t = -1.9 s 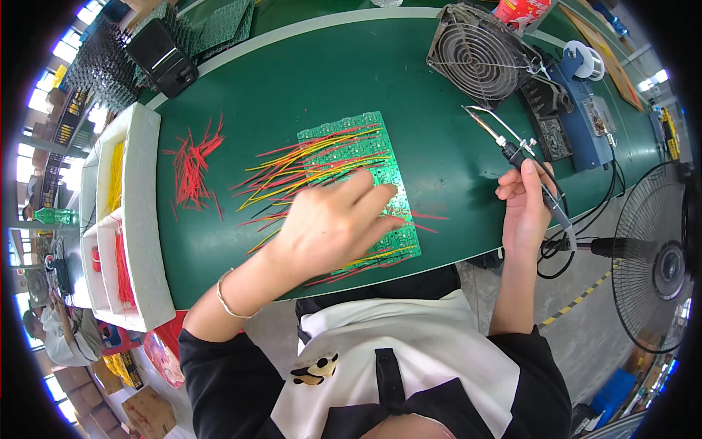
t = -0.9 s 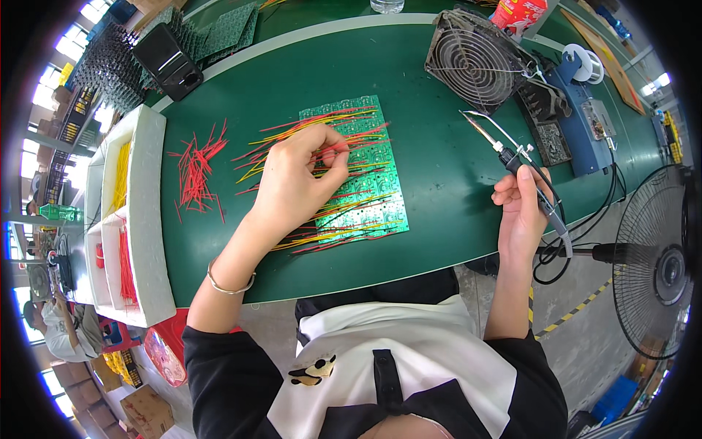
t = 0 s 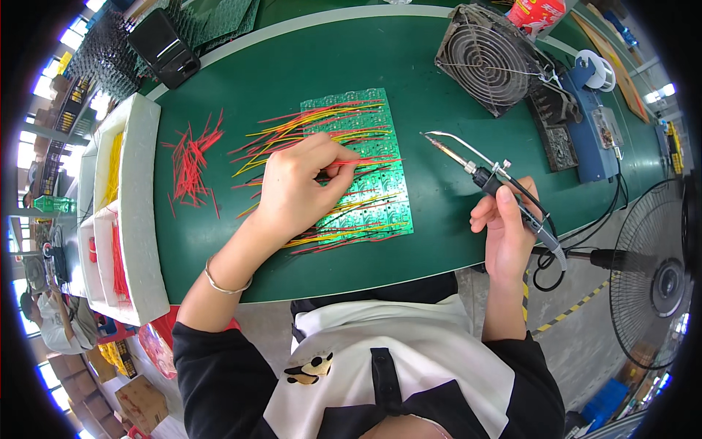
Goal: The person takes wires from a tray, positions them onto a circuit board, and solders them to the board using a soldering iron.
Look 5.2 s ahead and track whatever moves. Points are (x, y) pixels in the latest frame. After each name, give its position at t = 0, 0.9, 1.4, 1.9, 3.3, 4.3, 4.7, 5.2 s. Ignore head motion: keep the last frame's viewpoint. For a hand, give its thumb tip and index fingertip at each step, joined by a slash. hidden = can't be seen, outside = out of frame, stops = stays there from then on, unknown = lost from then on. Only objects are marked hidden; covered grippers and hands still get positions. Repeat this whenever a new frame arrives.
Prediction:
soldering iron with solder feed tube: (488, 182) (490, 184) (491, 185) (530, 167) (529, 168) (479, 187) (468, 191) (465, 191)
small bunch of red wires: (358, 162) (360, 174) (361, 174) (358, 153) (364, 159) (371, 160) (373, 159) (374, 153)
left hand: (345, 166)/(350, 162) (346, 170)/(352, 164) (345, 170)/(353, 163) (336, 155)/(342, 153) (347, 163)/(343, 161) (356, 164)/(362, 160) (358, 161)/(363, 157) (354, 159)/(361, 154)

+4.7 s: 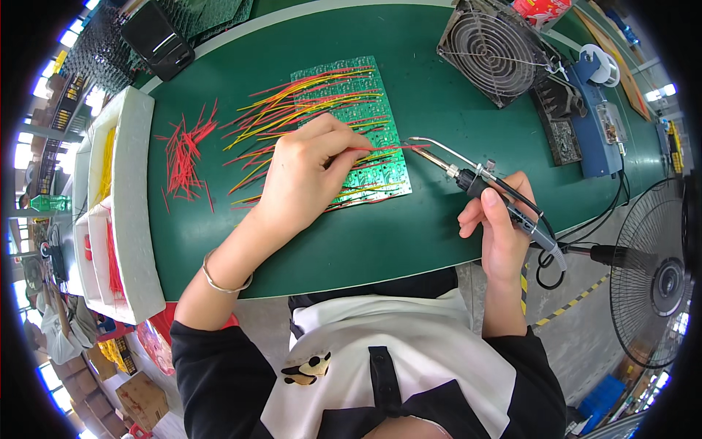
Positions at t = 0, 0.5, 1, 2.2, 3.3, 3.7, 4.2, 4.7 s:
soldering iron with solder feed tube: (472, 183) (468, 183) (475, 182) (528, 163) (485, 186) (478, 191) (469, 196) (475, 195)
green circuit board with wires: (349, 131) (349, 131) (349, 131) (347, 129) (344, 114) stops
small bunch of red wires: (374, 149) (375, 143) (374, 143) (397, 200) (364, 163) stops
left hand: (358, 151)/(363, 147) (354, 149)/(361, 144) (353, 148)/(362, 142) (381, 209)/(372, 200) (350, 168)/(351, 161) stops
right hand: (488, 190)/(492, 194) (485, 190)/(490, 193) (492, 188)/(492, 193) (543, 171)/(535, 174) (502, 192)/(502, 199) (493, 199)/(497, 202) (484, 204)/(493, 206) (488, 200)/(494, 205)

